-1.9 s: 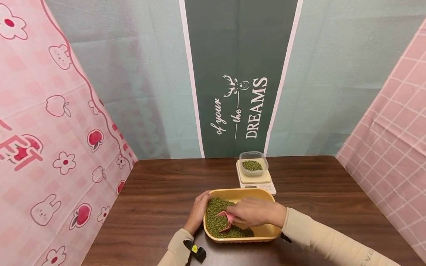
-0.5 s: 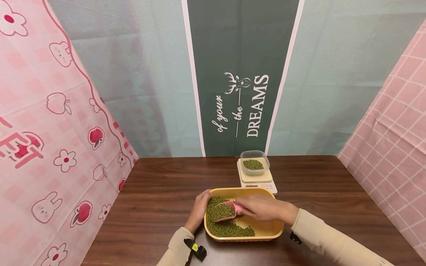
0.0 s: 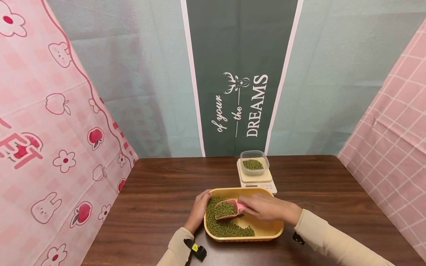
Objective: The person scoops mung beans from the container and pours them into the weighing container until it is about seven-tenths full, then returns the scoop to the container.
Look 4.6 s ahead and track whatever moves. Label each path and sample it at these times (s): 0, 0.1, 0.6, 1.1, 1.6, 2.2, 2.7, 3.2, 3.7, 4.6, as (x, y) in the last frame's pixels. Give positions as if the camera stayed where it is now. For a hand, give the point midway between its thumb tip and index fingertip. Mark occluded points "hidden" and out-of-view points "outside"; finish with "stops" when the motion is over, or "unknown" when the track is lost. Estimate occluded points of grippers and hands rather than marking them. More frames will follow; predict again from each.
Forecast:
pink plastic scoop: (229, 209) (230, 209) (231, 206) (234, 203) (236, 200) (239, 198) (243, 193) (245, 189) (250, 185) (258, 177)
right hand: (247, 213) (247, 213) (249, 211) (252, 208) (254, 206) (257, 204) (261, 200) (264, 195) (268, 192) (276, 184)

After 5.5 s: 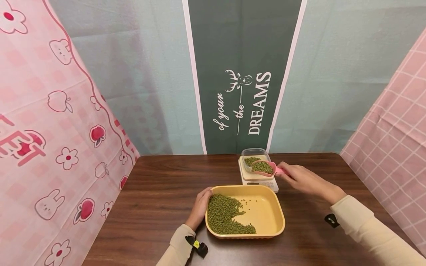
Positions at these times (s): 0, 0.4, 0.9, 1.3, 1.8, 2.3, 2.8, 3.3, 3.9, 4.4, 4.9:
pink plastic scoop: (266, 168) (267, 165) (268, 162) (269, 161) (269, 161) (269, 161) (269, 161) (270, 160) (271, 160) stops
right hand: (282, 176) (285, 173) (286, 170) (286, 169) (286, 168) (285, 167) (285, 166) (285, 165) (287, 165) (290, 166) (290, 165)

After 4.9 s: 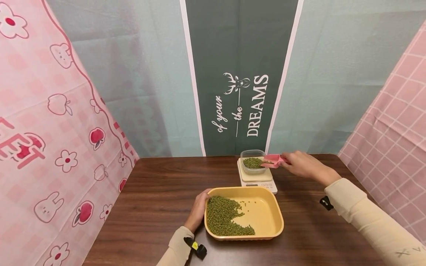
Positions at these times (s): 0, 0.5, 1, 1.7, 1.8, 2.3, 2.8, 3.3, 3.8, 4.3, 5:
pink plastic scoop: (272, 161) (272, 161) (271, 161) (269, 167) (267, 170) (259, 193) (252, 202) (245, 203) (241, 202) (239, 201) (235, 201)
right hand: (288, 166) (287, 166) (288, 167) (284, 172) (284, 175) (279, 198) (267, 206) (260, 207) (257, 205) (254, 203) (247, 203)

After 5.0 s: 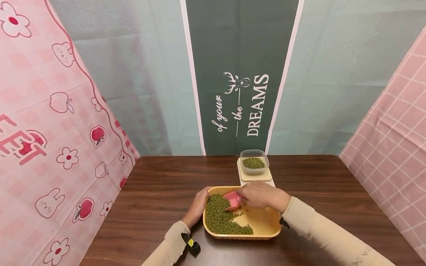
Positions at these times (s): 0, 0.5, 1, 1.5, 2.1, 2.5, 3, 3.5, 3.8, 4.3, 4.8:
pink plastic scoop: (233, 201) (229, 201) (225, 202) (223, 202) (223, 203) (222, 203) (222, 202) (223, 200) (224, 199) (226, 197) (229, 196)
right hand: (245, 202) (242, 203) (232, 200) (236, 206) (236, 206) (235, 206) (238, 205) (241, 204) (241, 203) (243, 202) (247, 201)

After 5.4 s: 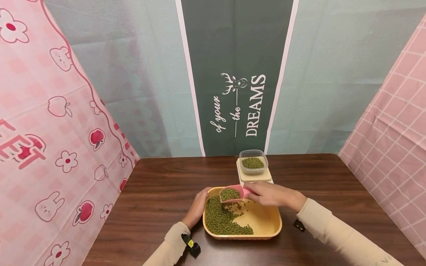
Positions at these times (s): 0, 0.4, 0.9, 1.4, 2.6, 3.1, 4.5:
pink plastic scoop: (234, 194) (237, 192) (239, 189) (241, 186) (251, 178) (255, 175) (260, 165)
right hand: (252, 199) (254, 197) (258, 194) (260, 192) (268, 185) (271, 181) (277, 172)

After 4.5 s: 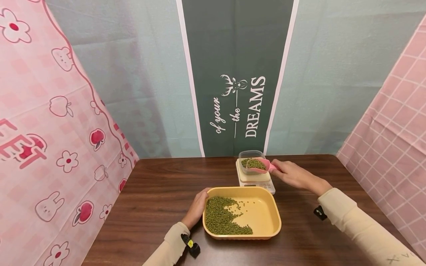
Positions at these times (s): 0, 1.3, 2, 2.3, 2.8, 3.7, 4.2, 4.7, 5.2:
pink plastic scoop: (260, 166) (261, 160) (261, 161) (262, 161) (263, 161) (263, 160) (264, 160) stops
right hand: (276, 172) (277, 167) (278, 166) (278, 166) (278, 164) (278, 162) (277, 163) (278, 161) (280, 160)

